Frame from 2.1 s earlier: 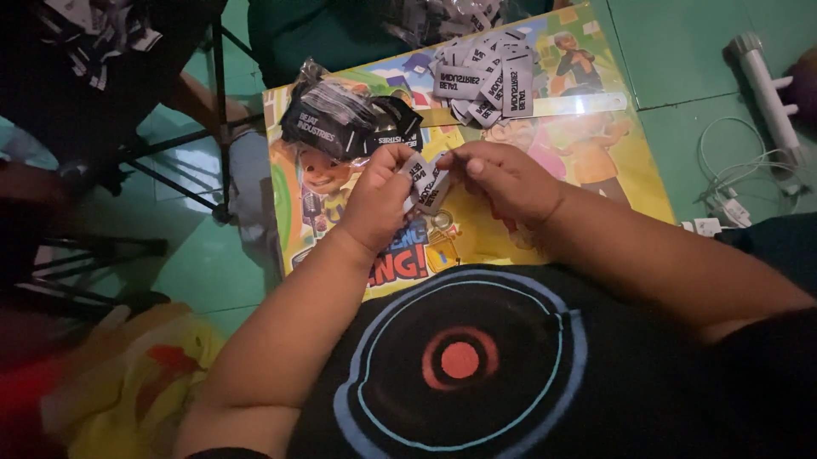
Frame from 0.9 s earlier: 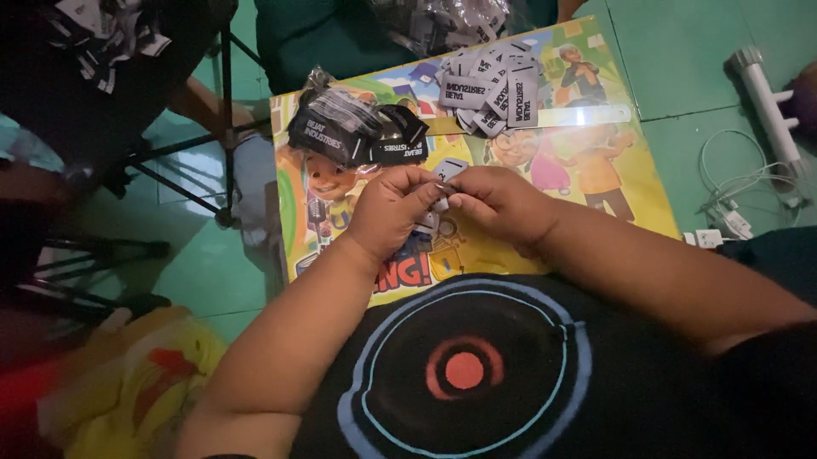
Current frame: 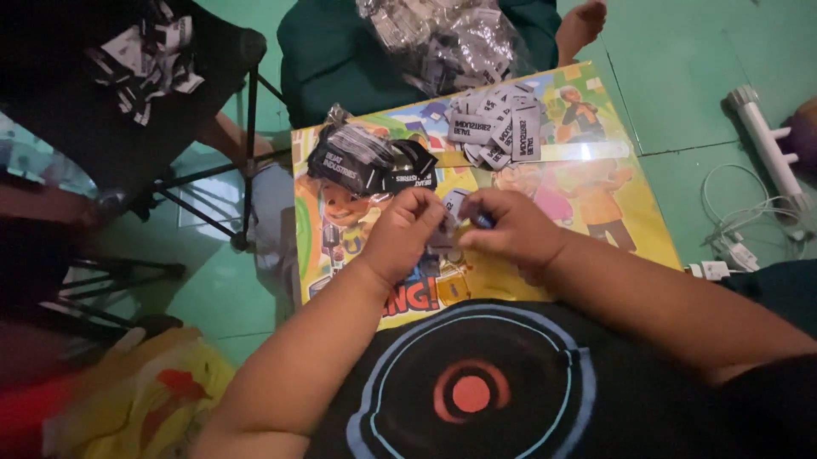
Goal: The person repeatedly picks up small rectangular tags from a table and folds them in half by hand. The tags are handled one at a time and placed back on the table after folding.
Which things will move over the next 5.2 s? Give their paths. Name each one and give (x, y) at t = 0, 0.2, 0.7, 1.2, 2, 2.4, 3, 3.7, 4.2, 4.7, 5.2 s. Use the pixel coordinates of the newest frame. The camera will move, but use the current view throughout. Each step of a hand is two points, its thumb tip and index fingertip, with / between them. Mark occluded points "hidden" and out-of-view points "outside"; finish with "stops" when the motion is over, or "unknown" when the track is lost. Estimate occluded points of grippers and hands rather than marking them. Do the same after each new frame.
small dark thread snips: (480, 219) (474, 216) (477, 219) (488, 204) (541, 112) (487, 203) (490, 178) (495, 173) (493, 182) (497, 178) (504, 169)
grey and black printed fabric tag: (447, 222) (450, 233) (453, 230) (462, 231) (507, 124) (500, 133) stops
grey and black printed fabric tag: hidden hidden hidden hidden hidden (449, 204) (447, 197) (471, 218) (452, 212) stops
left hand: (441, 205)/(442, 204) (449, 220)/(448, 212) (453, 218)/(454, 214) (453, 224)/(445, 202) (434, 222)/(429, 220) (414, 204)/(421, 196) (432, 210)/(431, 203) (434, 237)/(457, 225) (430, 211)/(401, 176) (417, 201)/(392, 177) (418, 202)/(401, 182)
right hand: (459, 234)/(462, 213) (460, 227)/(461, 218) (463, 222)/(461, 221) (481, 217)/(472, 214) (517, 127)/(513, 134) (464, 224)/(463, 185) (470, 197)/(475, 203) (481, 185)/(472, 189) (478, 213)/(471, 190) (480, 210)/(471, 186) (486, 192)/(475, 173)

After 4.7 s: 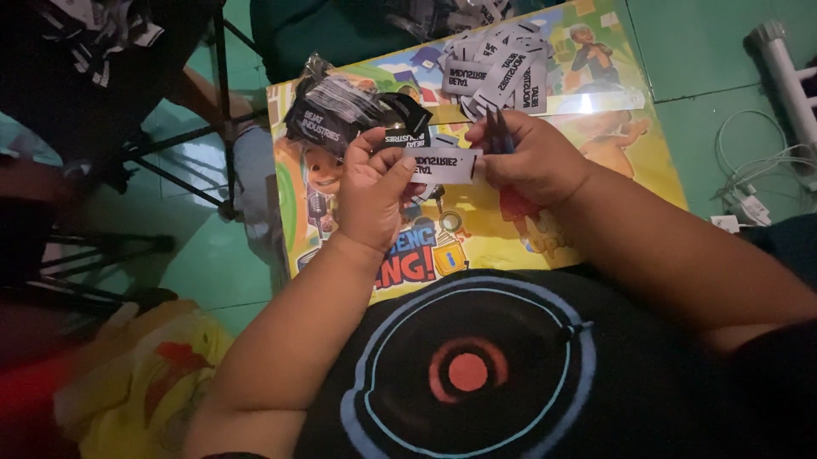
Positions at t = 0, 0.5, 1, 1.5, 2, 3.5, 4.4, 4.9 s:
small dark thread snips: (498, 131) (506, 120) (483, 161) (473, 165) (458, 167) (471, 179) (472, 181) (465, 178)
grey and black printed fabric tag: (440, 166) (445, 170) (460, 200) (441, 187) (433, 188) (433, 181) stops
left hand: (408, 161)/(380, 133) (411, 162)/(391, 139) (453, 204)/(430, 147) (434, 167)/(440, 169) (427, 167)/(430, 166) (443, 182)/(435, 171) (444, 184)/(435, 173) (442, 177)/(440, 170)
right hand: (479, 169)/(469, 141) (486, 148)/(474, 126) (465, 172)/(463, 169) (453, 175)/(459, 179) (473, 168)/(450, 167) (460, 185)/(447, 173) (461, 185)/(447, 174) (459, 179)/(446, 169)

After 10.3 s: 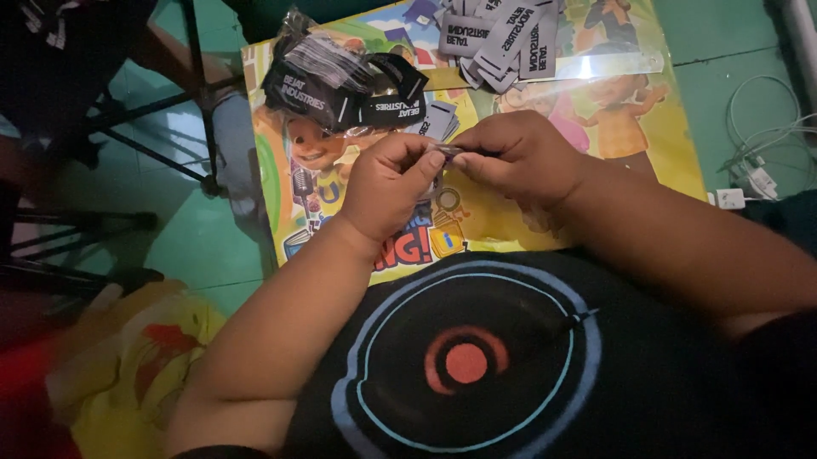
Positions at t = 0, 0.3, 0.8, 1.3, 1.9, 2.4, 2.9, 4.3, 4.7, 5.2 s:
small dark thread snips: (466, 150) (467, 151) (469, 152) (470, 153) (467, 153) (461, 147) (464, 149) (473, 122) (465, 129) (464, 149)
grey and black printed fabric tag: (440, 157) (440, 158) (443, 160) (443, 162) (443, 162) (445, 158) (438, 156) (493, 23) stops
grey and black printed fabric tag: hidden hidden hidden hidden hidden hidden hidden (421, 146) (421, 144) (427, 163)
left hand: (443, 153)/(443, 150) (438, 152)/(439, 149) (444, 156)/(440, 154) (443, 158)/(440, 156) (443, 159)/(440, 156) (447, 157)/(443, 156) (435, 158)/(434, 147) (426, 166)/(406, 132) (414, 162)/(406, 137) (434, 158)/(430, 148)
right hand: (457, 159)/(448, 148) (456, 160)/(447, 149) (458, 158)/(448, 147) (460, 156)/(449, 146) (457, 159)/(447, 147) (460, 143)/(449, 141) (451, 161)/(452, 152) (470, 131)/(469, 102) (464, 140)/(460, 121) (450, 159)/(442, 149)

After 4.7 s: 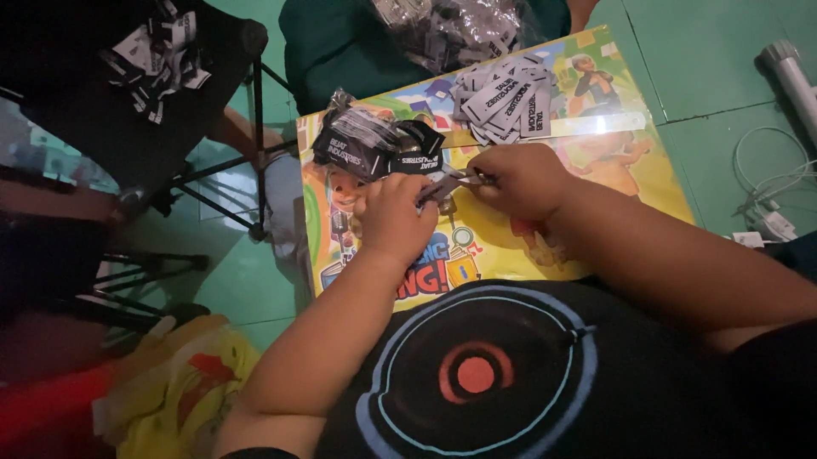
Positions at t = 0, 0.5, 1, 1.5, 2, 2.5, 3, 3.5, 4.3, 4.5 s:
small dark thread snips: (475, 177) (473, 192) (475, 182) (475, 167) (470, 183) (496, 144) (485, 179) (488, 174) (492, 152) (491, 151)
grey and black printed fabric tag: (438, 190) (442, 205) (433, 203) (439, 208) (440, 214) (446, 190) (460, 232) (446, 185) (441, 179) (442, 178)
left hand: (432, 205)/(426, 185) (448, 200)/(445, 192) (421, 180)/(425, 176) (426, 183)/(433, 181) (432, 185)/(438, 186) (431, 196)/(424, 192) (459, 218)/(452, 193) (425, 186)/(414, 188) (415, 185)/(401, 190) (414, 181)/(398, 187)
right hand: (475, 186)/(471, 171) (462, 201)/(455, 193) (461, 189)/(454, 185) (461, 177)/(456, 175) (458, 198)/(453, 195) (478, 157)/(479, 156) (474, 205)/(477, 203) (469, 190)/(474, 184) (475, 176)/(473, 174) (474, 177)/(473, 174)

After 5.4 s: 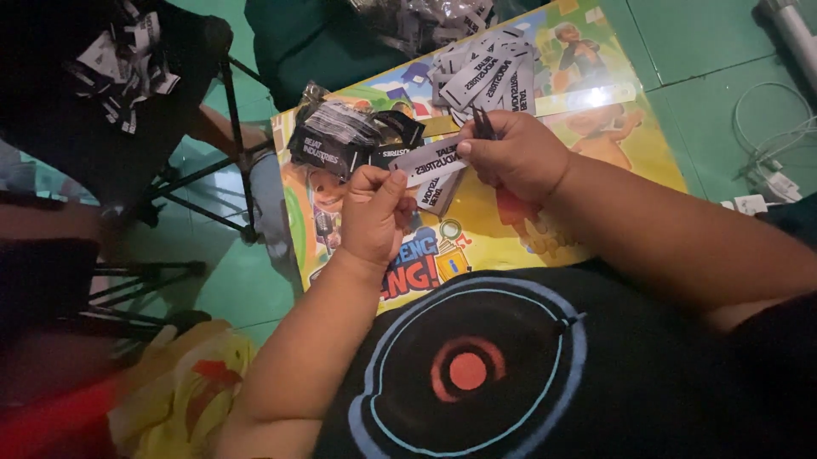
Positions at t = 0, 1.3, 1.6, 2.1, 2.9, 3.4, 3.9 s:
small dark thread snips: (483, 125) (535, 60) (511, 89) (472, 134) (472, 161) (469, 155) (466, 158)
grey and black printed fabric tag: (429, 162) (485, 75) stops
grey and black printed fabric tag: (439, 190) (444, 176) (430, 183) (429, 181) (425, 181) (436, 185) (432, 180)
left hand: (401, 172)/(392, 181) (443, 206)/(438, 180) (431, 197)/(420, 181) (421, 192)/(421, 184) (416, 187)/(420, 182) (434, 199)/(437, 196) (428, 198)/(431, 193)
right hand: (457, 151)/(455, 151) (510, 78)/(514, 65) (479, 112)/(478, 109) (469, 147)/(461, 139) (458, 172)/(448, 157) (455, 171)/(451, 162) (454, 178)/(454, 165)

